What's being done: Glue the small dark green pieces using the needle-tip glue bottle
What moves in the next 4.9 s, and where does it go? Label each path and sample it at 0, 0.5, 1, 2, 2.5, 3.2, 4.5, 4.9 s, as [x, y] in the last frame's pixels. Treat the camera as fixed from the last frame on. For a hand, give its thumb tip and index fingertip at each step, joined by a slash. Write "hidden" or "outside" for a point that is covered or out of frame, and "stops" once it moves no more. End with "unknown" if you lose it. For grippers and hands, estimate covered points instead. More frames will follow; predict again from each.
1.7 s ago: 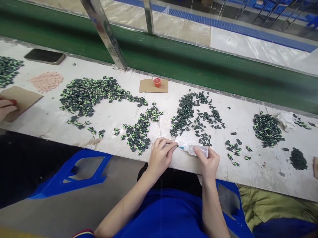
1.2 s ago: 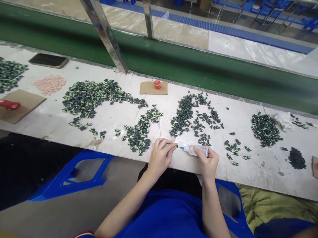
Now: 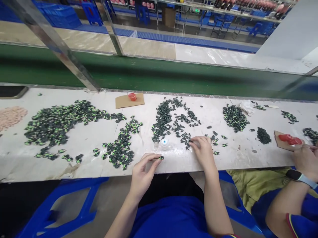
needle-tip glue bottle: [164, 144] [164, 144] [164, 144] [164, 144] [164, 144] [164, 144] [195, 146] [191, 148]
dark piece with lime stripes: [161, 157] [170, 157] [171, 154] [169, 157] [172, 161] hidden hidden hidden
small dark green piece: [190, 141] [192, 145] [176, 154] [172, 157] [174, 161] hidden hidden hidden
dark piece with lime stripes: hidden hidden hidden hidden hidden hidden [153, 148] [159, 153]
left hand: [159, 159]/[160, 158] [168, 159]/[170, 158] [168, 157]/[171, 154] [169, 159]/[171, 155] [170, 164]/[173, 162] [146, 150]/[148, 145] [150, 149]/[155, 150] [159, 153]/[158, 152]
right hand: [190, 141]/[189, 142] [194, 142]/[191, 146] [178, 154]/[177, 153] [174, 159]/[174, 150] [174, 163]/[178, 154] [206, 144]/[208, 140] [200, 145]/[193, 144] [190, 146]/[188, 145]

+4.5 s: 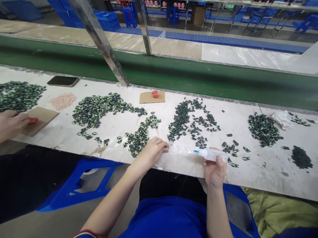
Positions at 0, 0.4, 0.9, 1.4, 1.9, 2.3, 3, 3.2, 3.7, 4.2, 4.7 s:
needle-tip glue bottle: [213, 155] [207, 155] [197, 156] [195, 155] [194, 155] [195, 156] [199, 149] [183, 144] [178, 144] stops
dark piece with lime stripes: [167, 147] [172, 153] [177, 154] [177, 155] [177, 155] [177, 155] [177, 154] [173, 156] [175, 161] [181, 160] [180, 158]
small dark green piece: hidden hidden hidden hidden hidden hidden hidden hidden [206, 141] [197, 151] [183, 158]
left hand: [165, 147]/[169, 150] [173, 153]/[172, 153] [175, 155]/[176, 150] [175, 154]/[175, 152] [175, 155]/[175, 153] [175, 155]/[175, 153] [175, 155]/[177, 154] [170, 155]/[173, 155] [171, 162]/[173, 162] [177, 160]/[181, 160] [176, 158]/[182, 159]
right hand: [218, 154]/[210, 152] [206, 153]/[204, 151] [192, 153]/[194, 155] [191, 152]/[192, 157] [192, 151]/[193, 157] [191, 152]/[193, 157] [194, 150]/[201, 147] [177, 147]/[187, 139] [208, 139]/[209, 141] [196, 151]/[198, 152] [183, 160]/[181, 158]

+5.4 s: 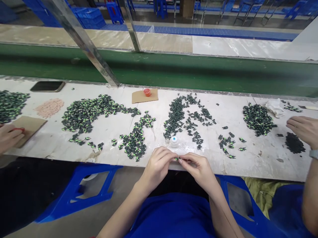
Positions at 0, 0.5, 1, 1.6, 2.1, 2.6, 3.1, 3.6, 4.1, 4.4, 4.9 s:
needle-tip glue bottle: [174, 141] [174, 141] [174, 141] [174, 141] [175, 142] [203, 149] [192, 149] [191, 148] [191, 148] [191, 148] [200, 145]
dark piece with lime stripes: [177, 159] [178, 164] [180, 161] [241, 140] hidden hidden hidden hidden hidden hidden hidden
small dark green piece: [179, 159] [180, 163] [182, 161] [242, 140] hidden hidden hidden hidden hidden hidden hidden
left hand: [172, 156]/[179, 158] [174, 160]/[181, 163] [177, 160]/[183, 158] [143, 126]/[145, 124] [153, 118]/[158, 120] [172, 148]/[174, 147] stops
right hand: [179, 160]/[176, 160] [180, 165]/[183, 168] [182, 163]/[184, 166] [235, 142]/[240, 140] [171, 144]/[176, 139] [202, 148]/[201, 148] [189, 145]/[192, 151] [189, 144]/[191, 150] [190, 144]/[191, 150] [189, 145]/[191, 151] [197, 145]/[201, 145]

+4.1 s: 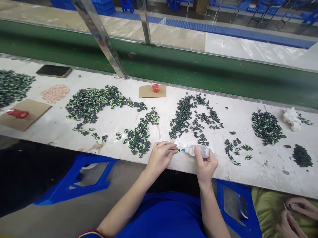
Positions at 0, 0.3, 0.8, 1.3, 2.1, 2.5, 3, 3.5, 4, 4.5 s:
needle-tip glue bottle: [198, 151] [198, 152] [207, 150] [187, 145] [196, 157] [194, 156] [191, 149] [179, 143] stops
dark piece with lime stripes: [178, 150] [178, 150] [177, 150] [168, 150] [174, 151] [174, 151] [167, 146] [168, 151] [180, 156] [182, 154]
small dark green piece: hidden hidden hidden hidden hidden hidden hidden hidden [208, 144] [187, 154]
left hand: [175, 150]/[177, 149] [175, 150]/[177, 149] [176, 151]/[178, 148] [165, 149]/[168, 149] [173, 151]/[174, 151] [173, 151]/[175, 151] [163, 148]/[165, 147] [165, 154]/[166, 153] [176, 158]/[180, 157] [179, 154]/[183, 153]
right hand: [196, 147]/[196, 153] [195, 147]/[196, 154] [204, 149]/[206, 149] [180, 146]/[187, 140] [191, 154]/[192, 155] [190, 153]/[190, 153] [183, 149]/[193, 144] [211, 146]/[211, 147] [210, 144]/[210, 148] [189, 157]/[186, 155]

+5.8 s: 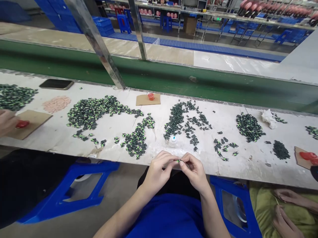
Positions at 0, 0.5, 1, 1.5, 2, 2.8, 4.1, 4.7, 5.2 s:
needle-tip glue bottle: [172, 141] [172, 141] [172, 141] [172, 141] [172, 141] [172, 141] [194, 149] [193, 148] [187, 149]
dark piece with lime stripes: [179, 161] [185, 183] [184, 174] [187, 175] [186, 177] [186, 163] hidden hidden hidden
small dark green piece: [180, 161] [188, 183] [185, 174] [188, 175] [187, 176] [189, 162] hidden hidden hidden
left hand: [176, 161]/[181, 161] [183, 182]/[185, 182] [178, 175]/[183, 176] [177, 172]/[186, 176] [176, 172]/[186, 176] [155, 167]/[157, 157] [154, 132]/[158, 135] [167, 151]/[169, 149] [169, 148]/[170, 150]
right hand: [181, 162]/[183, 168] [188, 184]/[187, 187] [185, 180]/[186, 181] [185, 179]/[190, 180] [185, 180]/[189, 182] [190, 163]/[188, 166] [190, 150]/[191, 146] [190, 146]/[189, 148] [184, 146]/[186, 153]

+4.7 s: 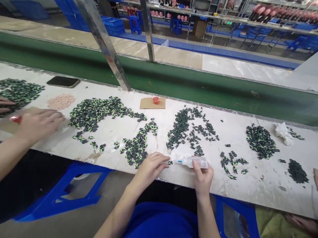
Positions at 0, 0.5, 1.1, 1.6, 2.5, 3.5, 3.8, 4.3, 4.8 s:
needle-tip glue bottle: [196, 163] [189, 163] [189, 163] [190, 163] [182, 156] stops
dark piece with lime stripes: [170, 163] [171, 163] [171, 162] [171, 162] [171, 163] [175, 168] [180, 169] [182, 167] [180, 170]
small dark green piece: hidden hidden hidden hidden hidden [200, 163] [194, 167] [184, 166] [183, 169]
left hand: [167, 164]/[170, 161] [169, 160]/[171, 161] [170, 160]/[170, 161] [169, 161]/[170, 162] [169, 161]/[172, 162] [171, 168]/[174, 167] [178, 171]/[181, 169] stops
right hand: [193, 160]/[191, 161] [186, 160]/[188, 167] [187, 159]/[188, 168] [187, 160]/[188, 166] [177, 158]/[187, 157] [202, 158]/[202, 160] [191, 169]/[194, 167] [186, 168]/[183, 166] [184, 171]/[182, 171]

